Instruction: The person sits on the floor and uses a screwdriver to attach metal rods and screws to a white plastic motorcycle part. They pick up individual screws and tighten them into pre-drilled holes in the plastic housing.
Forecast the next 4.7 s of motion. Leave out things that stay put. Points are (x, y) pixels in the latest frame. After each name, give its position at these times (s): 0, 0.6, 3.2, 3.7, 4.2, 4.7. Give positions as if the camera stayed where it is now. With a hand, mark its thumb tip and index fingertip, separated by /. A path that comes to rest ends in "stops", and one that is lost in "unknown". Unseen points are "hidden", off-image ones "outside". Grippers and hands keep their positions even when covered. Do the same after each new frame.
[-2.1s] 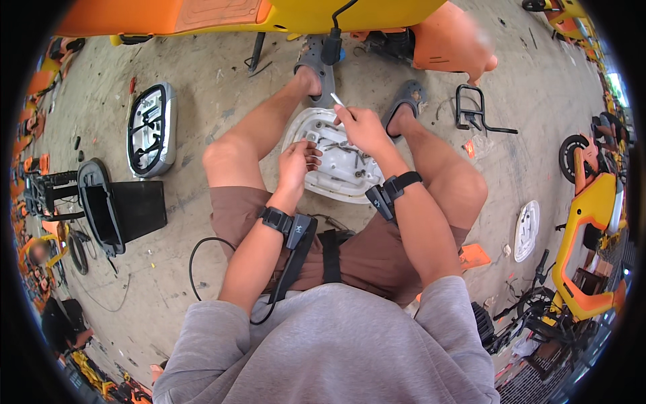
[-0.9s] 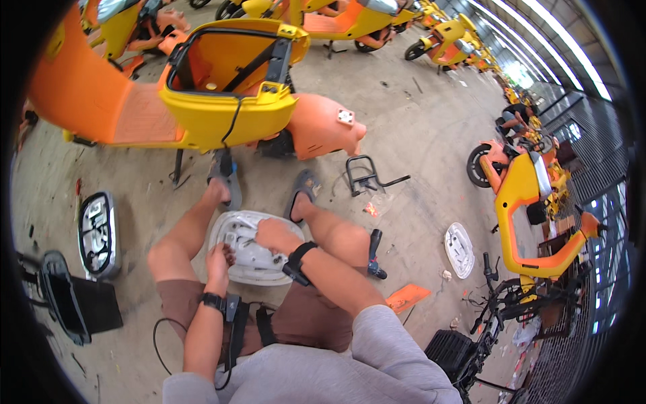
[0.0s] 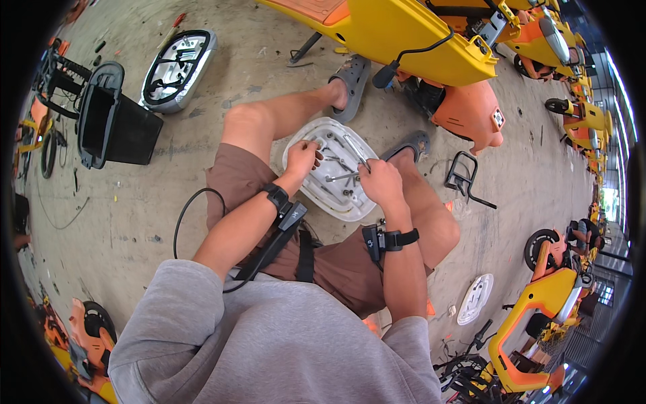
long silver metal rod tool: (362, 161) (356, 155) (349, 155) (349, 156) (344, 157) (339, 159)
left hand: (315, 143)/(320, 149) (317, 143)/(322, 150) (318, 144)/(323, 153) (319, 145)/(323, 153) (320, 145)/(324, 153) (334, 163)/(338, 164)
right hand: (362, 168)/(368, 172) (359, 169)/(364, 174) (352, 171)/(357, 176) (351, 172)/(356, 176) (351, 173)/(355, 176) (342, 168)/(349, 174)

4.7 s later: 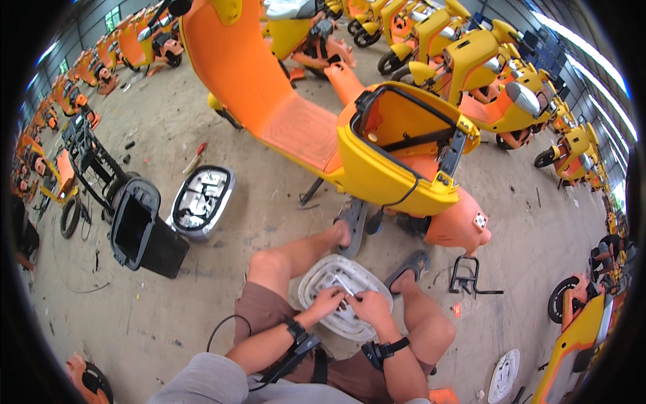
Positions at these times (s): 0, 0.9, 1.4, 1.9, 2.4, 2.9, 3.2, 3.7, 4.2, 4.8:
long silver metal rod tool: (346, 290) (351, 293) (351, 303) (350, 308) (344, 298) (339, 297) (340, 297) (339, 303) (344, 306) (337, 307)
left hand: (342, 293)/(346, 294) (345, 291)/(340, 279) (347, 306)/(347, 296) (348, 317)/(353, 301) (334, 300)/(337, 290) (337, 298)/(335, 295) (341, 302)/(345, 295) (342, 304)/(344, 298) (339, 312)/(350, 294) (337, 314)/(343, 307)
right hand: (349, 297)/(356, 301) (360, 299)/(365, 301) (352, 306)/(358, 309) (355, 292)/(357, 292) (361, 304)/(363, 300) (344, 309)/(347, 307) (354, 292)/(353, 292) (355, 306)/(358, 306) (350, 317)/(348, 321) (356, 300)/(361, 300)

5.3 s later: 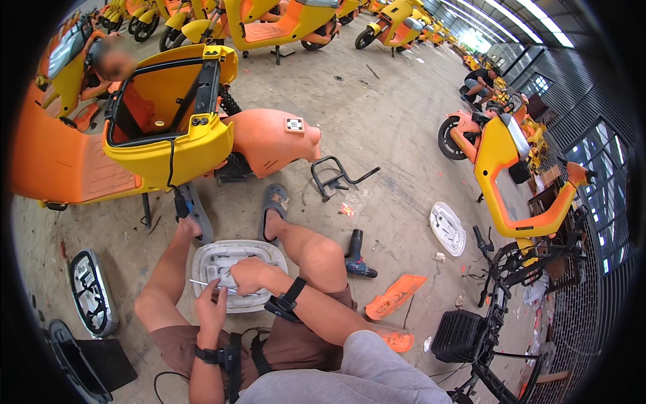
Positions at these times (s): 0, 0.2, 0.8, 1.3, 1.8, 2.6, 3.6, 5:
long silver metal rod tool: (215, 286) (216, 286) (220, 278) (225, 287) (219, 286) (234, 280) (222, 280) (222, 279)
left hand: (226, 293)/(220, 287) (231, 291)/(223, 284) (226, 292)/(226, 284) (229, 297)/(225, 285) (214, 290)/(194, 276) (235, 288)/(230, 276) (219, 284)/(204, 272) (208, 282)/(196, 276)
right hand: (246, 290)/(247, 283) (243, 285)/(243, 281) (230, 272)/(224, 268) (234, 270)/(235, 267) (245, 284)/(248, 278) (237, 289)/(240, 296) (235, 295)/(243, 295) (248, 272)/(245, 271)

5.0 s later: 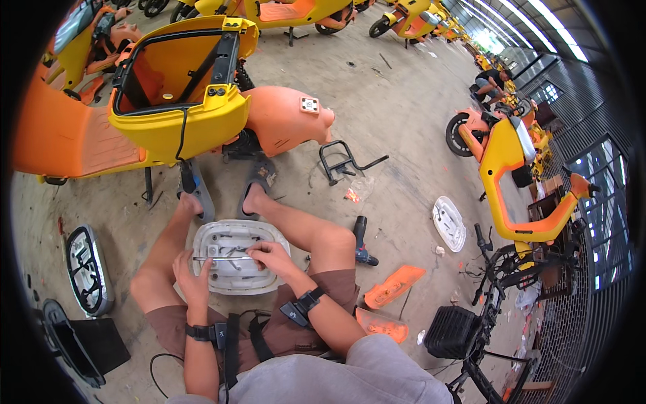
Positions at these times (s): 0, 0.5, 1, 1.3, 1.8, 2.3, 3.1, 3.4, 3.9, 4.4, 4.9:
long silver metal rod tool: (223, 259) (228, 276) (235, 272) (237, 270) (229, 266) (227, 259) (226, 264) (233, 264) (233, 280) (236, 281) (239, 269)
left hand: (208, 261)/(196, 255) (234, 273)/(222, 260) (238, 284)/(232, 271) (237, 288)/(233, 273) (216, 270)/(199, 256) (234, 273)/(228, 261) (223, 268)/(191, 248) (226, 267)/(200, 250) (236, 270)/(210, 247) (226, 263)/(203, 247) (210, 257)/(207, 249)
right hand: (250, 252)/(246, 251) (238, 279)/(230, 271) (241, 250)/(238, 247) (246, 245)/(243, 242) (247, 264)/(247, 263) (239, 274)/(235, 266) (251, 252)/(250, 258) (250, 257)/(250, 262) (250, 267)/(249, 266) (244, 263)/(240, 265) (239, 270)/(235, 271)

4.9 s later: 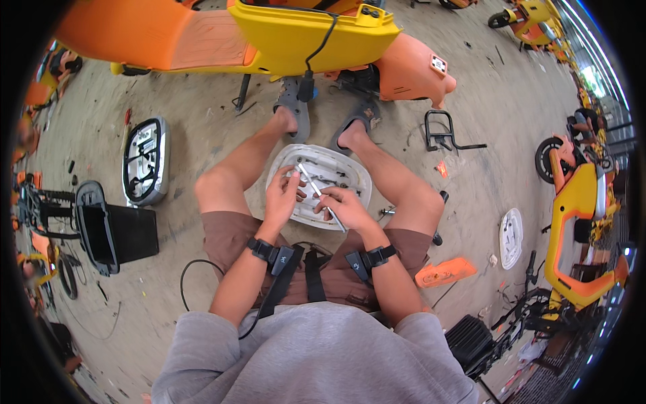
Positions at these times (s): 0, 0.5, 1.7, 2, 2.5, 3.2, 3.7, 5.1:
long silver metal rod tool: (321, 196) (330, 173) (318, 191) (326, 186) (311, 189) (310, 188) (317, 185) (318, 194)
left hand: (297, 174)/(295, 167) (303, 193)/(306, 189) (323, 212)/(317, 187) (318, 210)/(321, 189) (295, 188)/(295, 175) (310, 197)/(309, 185) (307, 199)/(313, 191) (316, 207)/(318, 191)
right hand: (322, 197)/(315, 197) (335, 187)/(331, 186) (319, 189)/(322, 177) (325, 189)/(324, 176) (321, 198)/(326, 199) (324, 198)/(324, 191) (334, 183)/(345, 163) (328, 193)/(328, 181)

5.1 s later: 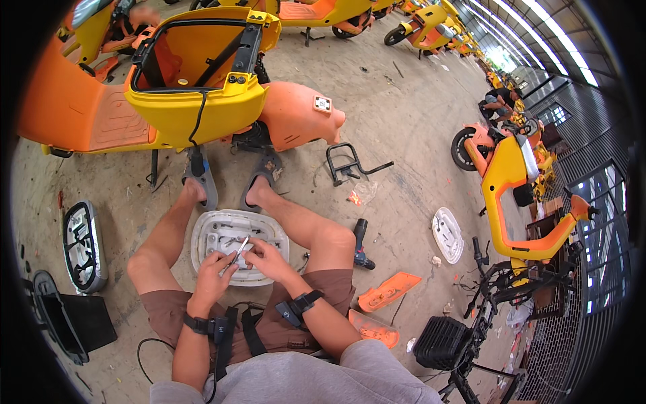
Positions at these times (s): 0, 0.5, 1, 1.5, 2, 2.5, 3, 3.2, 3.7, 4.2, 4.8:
long silver metal rod tool: (235, 257) (244, 265) (221, 254) (223, 256) (236, 249) (230, 257) (234, 262) (238, 251) (236, 258) (219, 261) (219, 258)
left hand: (236, 269)/(234, 254) (242, 281)/(241, 264) (218, 261)/(205, 243) (225, 260)/(209, 240) (232, 265)/(234, 247) (227, 262)/(212, 245) (241, 266)/(228, 240) (237, 266)/(232, 240) (230, 268)/(229, 255) (228, 269)/(222, 258) (222, 260)/(206, 235)
right hand: (244, 253)/(242, 242) (255, 245)/(254, 245) (249, 259)/(242, 258) (245, 276)/(239, 270) (251, 245)/(252, 228) (250, 254)/(249, 257) (245, 277)/(243, 275) (250, 252)/(247, 246) (249, 247)/(252, 250) (246, 273)/(247, 272) (236, 278)/(239, 277)

